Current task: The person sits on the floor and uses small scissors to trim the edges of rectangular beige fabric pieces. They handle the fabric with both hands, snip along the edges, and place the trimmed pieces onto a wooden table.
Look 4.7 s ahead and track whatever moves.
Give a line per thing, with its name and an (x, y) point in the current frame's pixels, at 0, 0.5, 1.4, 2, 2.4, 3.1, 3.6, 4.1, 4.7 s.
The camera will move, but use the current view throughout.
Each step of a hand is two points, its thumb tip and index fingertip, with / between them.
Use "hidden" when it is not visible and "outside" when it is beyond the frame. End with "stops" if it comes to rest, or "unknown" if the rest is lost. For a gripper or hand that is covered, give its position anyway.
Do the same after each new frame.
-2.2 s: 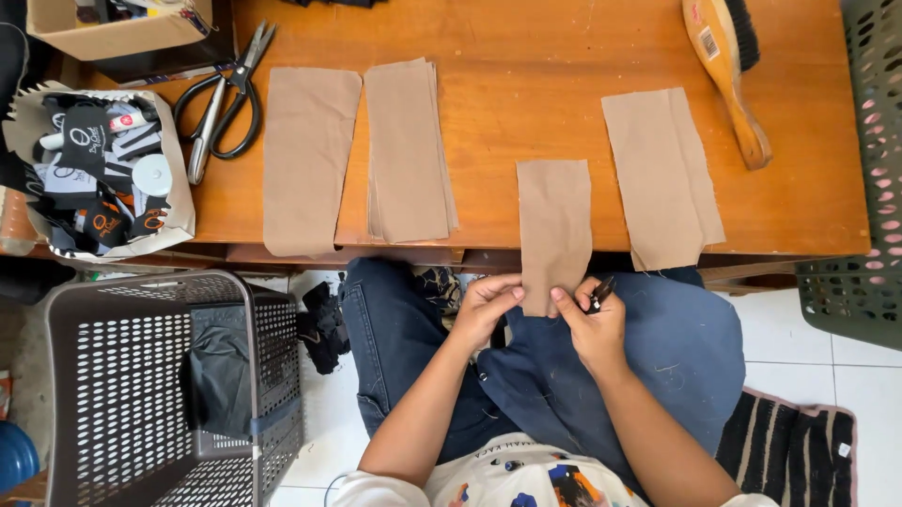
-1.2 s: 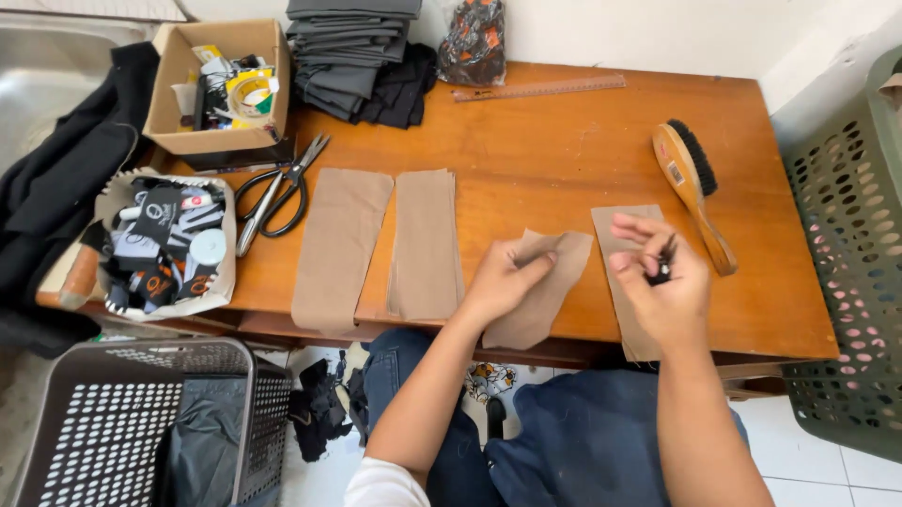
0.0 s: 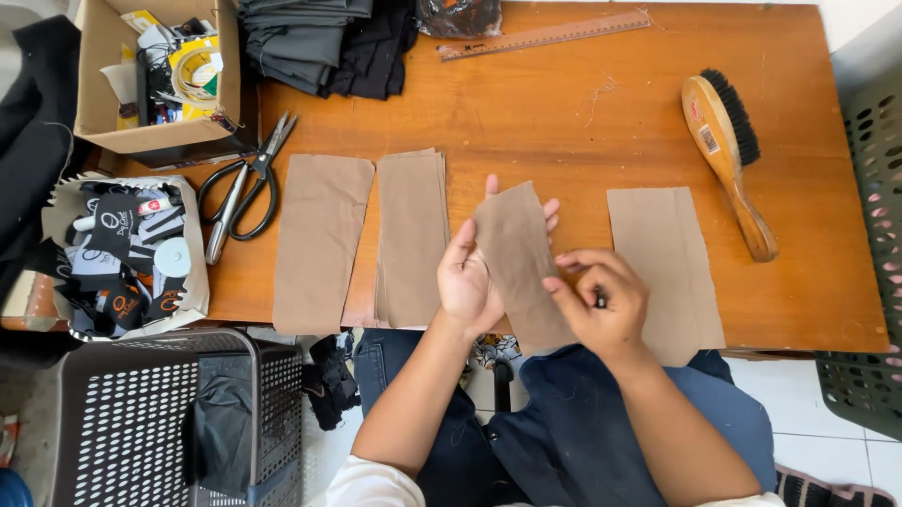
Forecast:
small black thread snips: (600, 297) (610, 279) (583, 282) (558, 276) (550, 272) stops
beige fabric piece: (520, 265) (551, 287) (529, 288) stops
left hand: (469, 218)/(496, 178) (541, 281)/(493, 204) (541, 268)/(531, 253) (548, 271)/(536, 260) stops
right hand: (544, 275)/(596, 312) (557, 280)/(601, 307) (601, 259)/(574, 284) (567, 266)/(562, 307) (553, 268)/(559, 304) (557, 265)/(557, 304) stops

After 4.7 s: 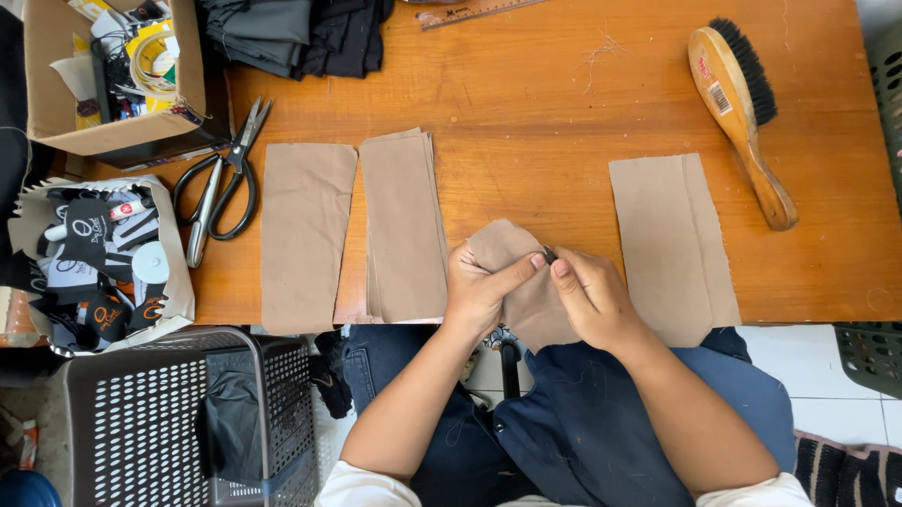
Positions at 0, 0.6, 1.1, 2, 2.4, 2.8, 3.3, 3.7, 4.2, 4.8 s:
small black thread snips: (551, 258) (552, 256) (582, 259) (532, 296) (521, 303) (518, 328) (514, 326) (520, 335) (664, 384) (750, 396)
beige fabric piece: (523, 283) (523, 283) (525, 275) (459, 252) (475, 231) (474, 221) stops
left hand: (546, 255)/(532, 246) (547, 257)/(530, 248) (490, 215)/(525, 225) (434, 216)/(452, 170) (496, 242)/(474, 171) (406, 189)/(389, 124) (421, 279)/(413, 223) (478, 274)/(474, 217) (520, 416)/(541, 391) (531, 414)/(545, 415)
right hand: (561, 252)/(563, 293) (563, 250)/(562, 291) (543, 271)/(550, 266) (498, 293)/(506, 270) (507, 307)/(511, 286) (507, 327)/(501, 310) (507, 327)/(501, 312) (510, 329)/(502, 320) (615, 374)/(666, 399) (681, 364)/(742, 402)

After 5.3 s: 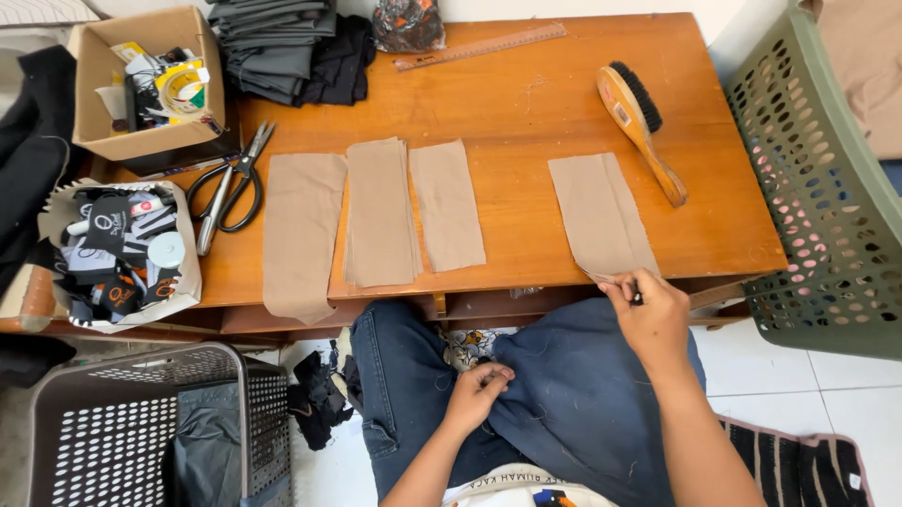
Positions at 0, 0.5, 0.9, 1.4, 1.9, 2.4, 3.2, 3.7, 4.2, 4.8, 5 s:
small black thread snips: (636, 296) (628, 254) (636, 233) (625, 225) (618, 232) (612, 240) (624, 258) (783, 263) (585, 324) (572, 251) (569, 194)
beige fabric piece: (593, 220) (585, 217) (584, 214) (581, 214) (582, 214) (577, 219) (579, 214) (681, 231) (536, 403) (498, 283) (499, 238)
left hand: (505, 374)/(514, 375) (503, 374)/(510, 375) (501, 371)/(509, 374) (501, 371)/(508, 374) (500, 375)/(506, 374) (499, 381)/(506, 376) (503, 383)/(506, 378) (512, 385)/(512, 368) (533, 413)/(522, 407) (509, 291)/(501, 275) (507, 209)/(513, 202)
right hand: (607, 280)/(623, 298) (588, 282)/(626, 271) (605, 262)/(637, 255) (584, 245)/(620, 245) (586, 255)/(612, 255) (582, 279)/(606, 260) (597, 252)/(616, 263) (722, 242)/(746, 275) (537, 348)/(579, 348) (522, 270)/(565, 276) (520, 201)/(559, 214)

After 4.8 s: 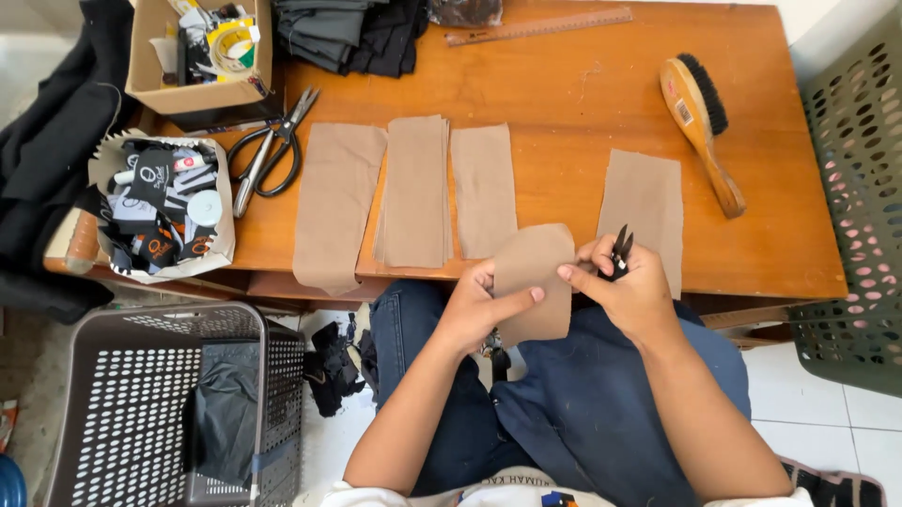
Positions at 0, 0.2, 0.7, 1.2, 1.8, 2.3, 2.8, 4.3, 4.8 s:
small black thread snips: (620, 253) (623, 193) (578, 207) (589, 201) (588, 212) (591, 213) (590, 218) (595, 216) (614, 211)
beige fabric piece: (534, 279) (540, 230) (505, 209) (512, 199) (501, 190) (499, 183) (493, 178) (497, 180) (510, 184)
left hand: (549, 289)/(541, 271) (555, 202)/(562, 195) (476, 175)/(491, 172) (525, 229)/(522, 201) (522, 206)/(518, 180) (536, 210)/(536, 189) (519, 196)/(522, 181) (545, 222)/(538, 203) (545, 232)/(541, 201)
right hand: (563, 268)/(608, 279) (568, 195)/(609, 213) (536, 213)/(571, 231) (543, 213)/(585, 223) (541, 221)/(583, 233) (542, 224)/(586, 237) (553, 221)/(583, 238) (564, 210)/(591, 230) (595, 195)/(616, 218)

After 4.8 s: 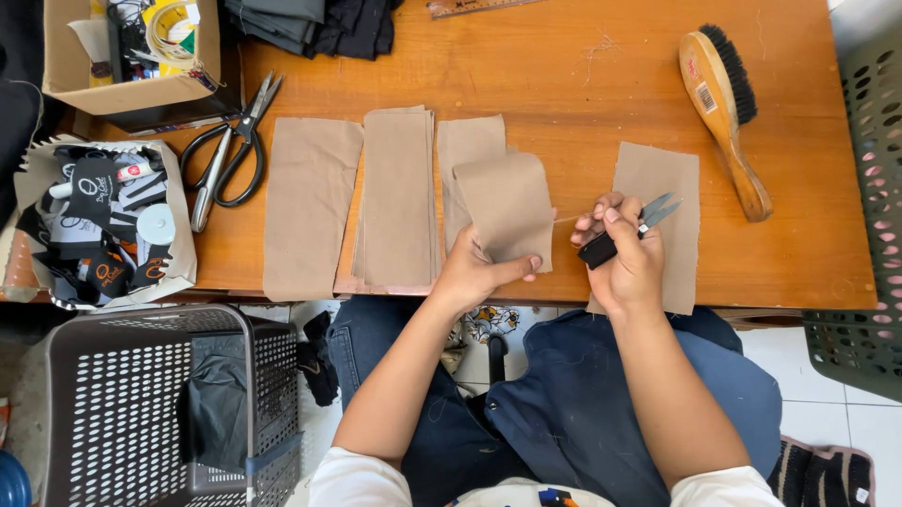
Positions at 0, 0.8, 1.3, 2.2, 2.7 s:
small black thread snips: (627, 232) (616, 240) (608, 234) (616, 233) (618, 237)
beige fabric piece: (506, 207) (506, 225) (517, 226) (529, 227) (530, 252)
left hand: (547, 264)/(543, 228) (512, 222)/(499, 201) (520, 226)/(509, 211) (542, 247)/(525, 216) (525, 283)/(533, 234)
right hand: (605, 213)/(629, 240) (582, 239)/(611, 256) (555, 246)/(600, 257) (570, 234)/(608, 250) (571, 243)/(609, 255)

